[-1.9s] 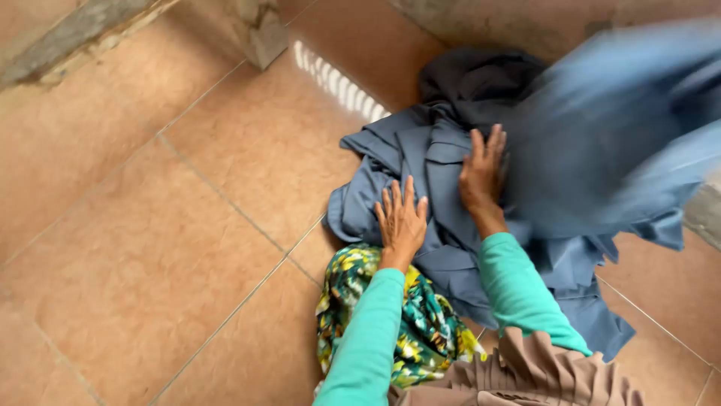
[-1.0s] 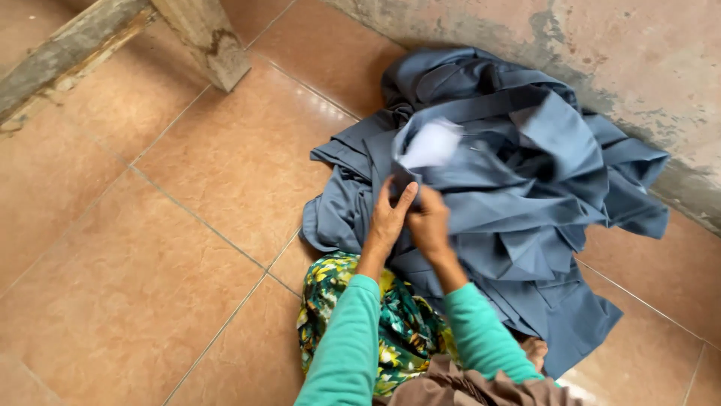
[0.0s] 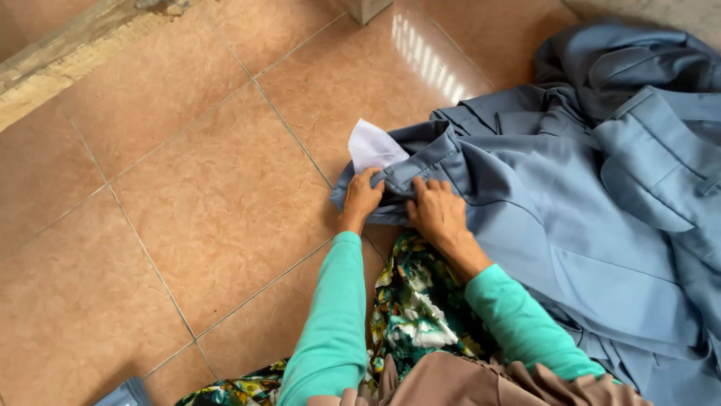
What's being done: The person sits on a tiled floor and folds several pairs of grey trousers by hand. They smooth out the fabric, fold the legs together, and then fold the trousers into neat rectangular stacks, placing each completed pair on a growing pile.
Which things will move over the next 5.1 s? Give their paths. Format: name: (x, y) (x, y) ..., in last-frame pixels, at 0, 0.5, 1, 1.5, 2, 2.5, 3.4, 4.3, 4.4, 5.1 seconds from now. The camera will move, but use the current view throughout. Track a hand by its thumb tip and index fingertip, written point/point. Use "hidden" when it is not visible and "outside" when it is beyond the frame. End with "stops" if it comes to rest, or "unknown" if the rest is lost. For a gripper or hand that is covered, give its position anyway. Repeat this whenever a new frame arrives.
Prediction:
grey-blue trousers: (541, 226) (491, 185) (511, 210) (440, 189) (356, 201) (269, 227) (244, 236) (190, 292) (190, 291) (138, 311)
left hand: (384, 183)/(380, 171) (347, 167)/(341, 155) (332, 217)/(324, 222) (338, 207)/(313, 203) (240, 211)/(219, 204) (140, 276)/(118, 287) (208, 266)/(216, 279) (200, 301)/(230, 298) (225, 301)/(247, 293) (92, 354)/(119, 327)
right hand: (407, 205)/(415, 180) (494, 89)/(503, 98) (377, 149)/(382, 148) (346, 239)/(344, 230) (353, 259)/(330, 235) (285, 266)/(268, 262) (305, 267)/(288, 260) (253, 303)/(228, 293) (257, 312)/(233, 300) (329, 243)/(317, 235)

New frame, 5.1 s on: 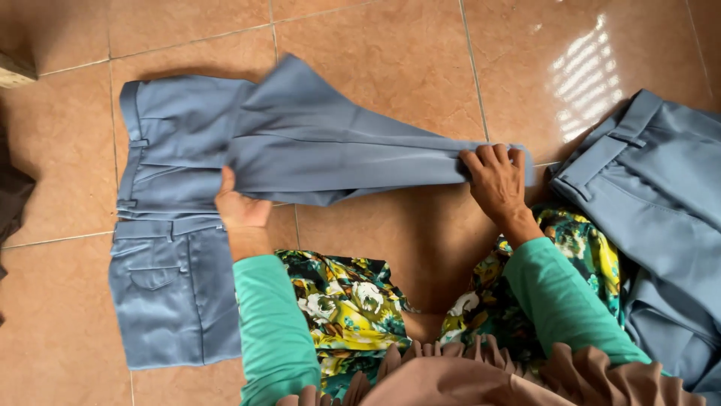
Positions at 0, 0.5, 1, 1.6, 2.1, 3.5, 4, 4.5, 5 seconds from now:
grey-blue trousers: (299, 141) (290, 156) (285, 153) (280, 156) (290, 155) (293, 166) (303, 167) stops
left hand: (227, 162)/(250, 153) (286, 220)/(262, 213) (312, 211)/(315, 203) (309, 205)/(306, 202) (313, 209)/(313, 203) (322, 212)/(323, 205) (357, 188)/(329, 176) (390, 164)/(379, 142) (401, 167)/(393, 145)
right hand: (467, 172)/(464, 158) (467, 173)/(484, 167) (424, 102)/(430, 105) (429, 162)/(440, 156) (486, 178)/(497, 170) (464, 211)/(491, 186) (448, 161)/(455, 135) (399, 163)/(396, 142) (411, 159)/(409, 138)

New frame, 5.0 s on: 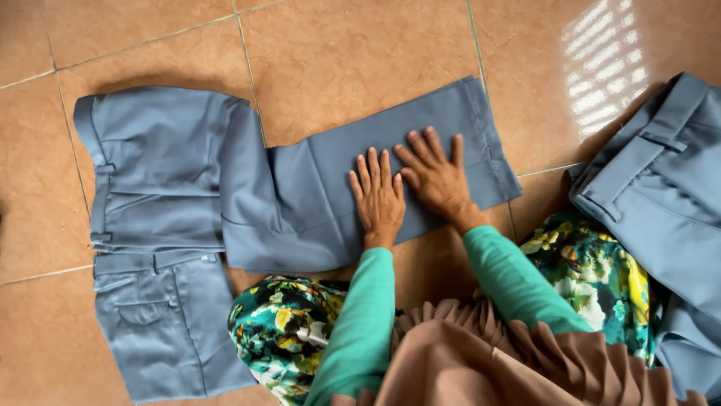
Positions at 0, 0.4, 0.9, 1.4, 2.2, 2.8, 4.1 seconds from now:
grey-blue trousers: (287, 186) (282, 184) (301, 184) (380, 163) (321, 157) (324, 158) (409, 185)
left hand: (394, 177)/(383, 152) (327, 193)/(309, 177) (372, 203)/(360, 187) (490, 186)/(492, 168) (338, 198)/(320, 186) (376, 173)/(363, 150) (456, 238)/(454, 216)
right hand: (405, 168)/(401, 144) (469, 146)/(502, 111) (520, 138)/(528, 119) (568, 94)/(605, 43) (435, 202)/(444, 172) (419, 156)/(428, 127) (492, 185)/(517, 125)

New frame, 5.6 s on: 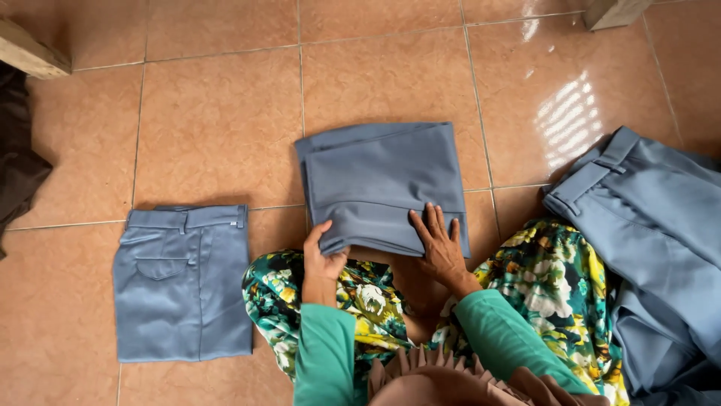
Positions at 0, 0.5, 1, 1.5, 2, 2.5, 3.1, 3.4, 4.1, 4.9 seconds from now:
grey-blue trousers: (383, 186) (329, 166) (389, 176) (384, 207) (120, 259) (187, 277) (173, 267) stops
left hand: (331, 222)/(331, 222) (372, 141)/(369, 128) (386, 223)/(383, 242) (353, 235)/(345, 226) (82, 335)/(67, 326) (211, 342)/(197, 352) (185, 282)/(145, 280) (241, 209)/(207, 196) (371, 170)/(350, 148) (607, 220)/(597, 192)
right hand: (413, 257)/(411, 212) (396, 232)/(405, 220) (418, 228)/(425, 228) (450, 173)/(448, 171) (187, 141)/(187, 123) (236, 210)/(245, 186) (221, 232)/(205, 202) (268, 202)/(259, 168) (396, 169)/(409, 138) (662, 240)/(684, 225)

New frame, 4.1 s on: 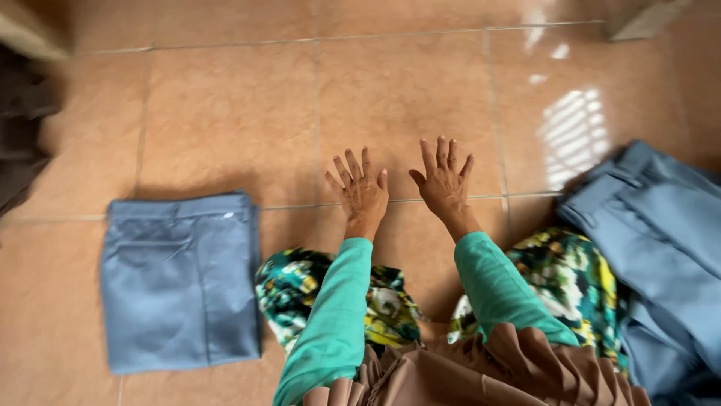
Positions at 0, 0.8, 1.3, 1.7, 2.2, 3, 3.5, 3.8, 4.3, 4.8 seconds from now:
grey-blue trousers: hidden outside outside outside outside outside outside (628, 194) (568, 174) (536, 178)
left hand: (385, 173)/(364, 151) (618, 232)/(609, 203) outside (605, 171)/(590, 154) outside (692, 267)/(682, 228) (555, 71)/(528, 86) (427, 110)/(396, 133) (392, 135)/(381, 143) (396, 173)/(393, 190)
right hand: (410, 173)/(423, 142) (672, 253)/(694, 239) outside outside outside outside (679, 89)/(665, 98) (500, 120)/(497, 119) (446, 105)/(459, 83) (415, 220)/(418, 187)

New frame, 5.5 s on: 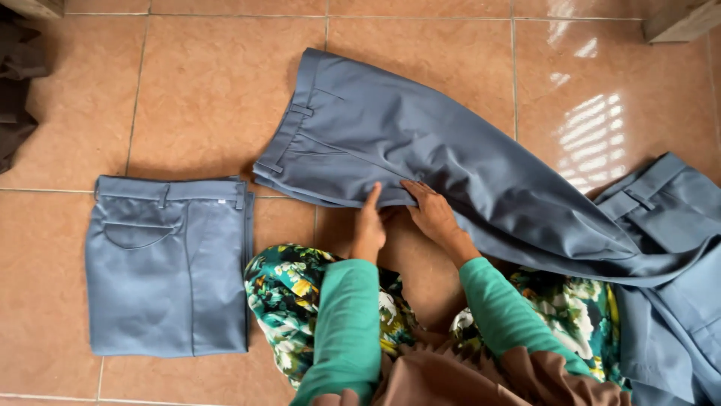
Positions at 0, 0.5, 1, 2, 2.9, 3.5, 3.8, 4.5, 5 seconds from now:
grey-blue trousers: (451, 169) (383, 165) (384, 157) (377, 166) (369, 147) (341, 142) (335, 139) (307, 134) (336, 110)
left hand: (377, 170)/(369, 192) (246, 159)/(259, 179) (335, 171)/(336, 187) (309, 190)/(338, 191) (338, 131)/(336, 151) (266, 135)/(281, 140) (258, 132)/(275, 136) (207, 122)/(229, 132) (206, 71)/(210, 83)
right hand: (409, 205)/(402, 182) (420, 220)/(406, 203) (441, 219)/(432, 206) (438, 226)/(440, 220) (531, 176)/(529, 171) (428, 229)/(427, 220) (370, 211)/(382, 203) (443, 174)/(449, 174) (547, 116)/(545, 99)

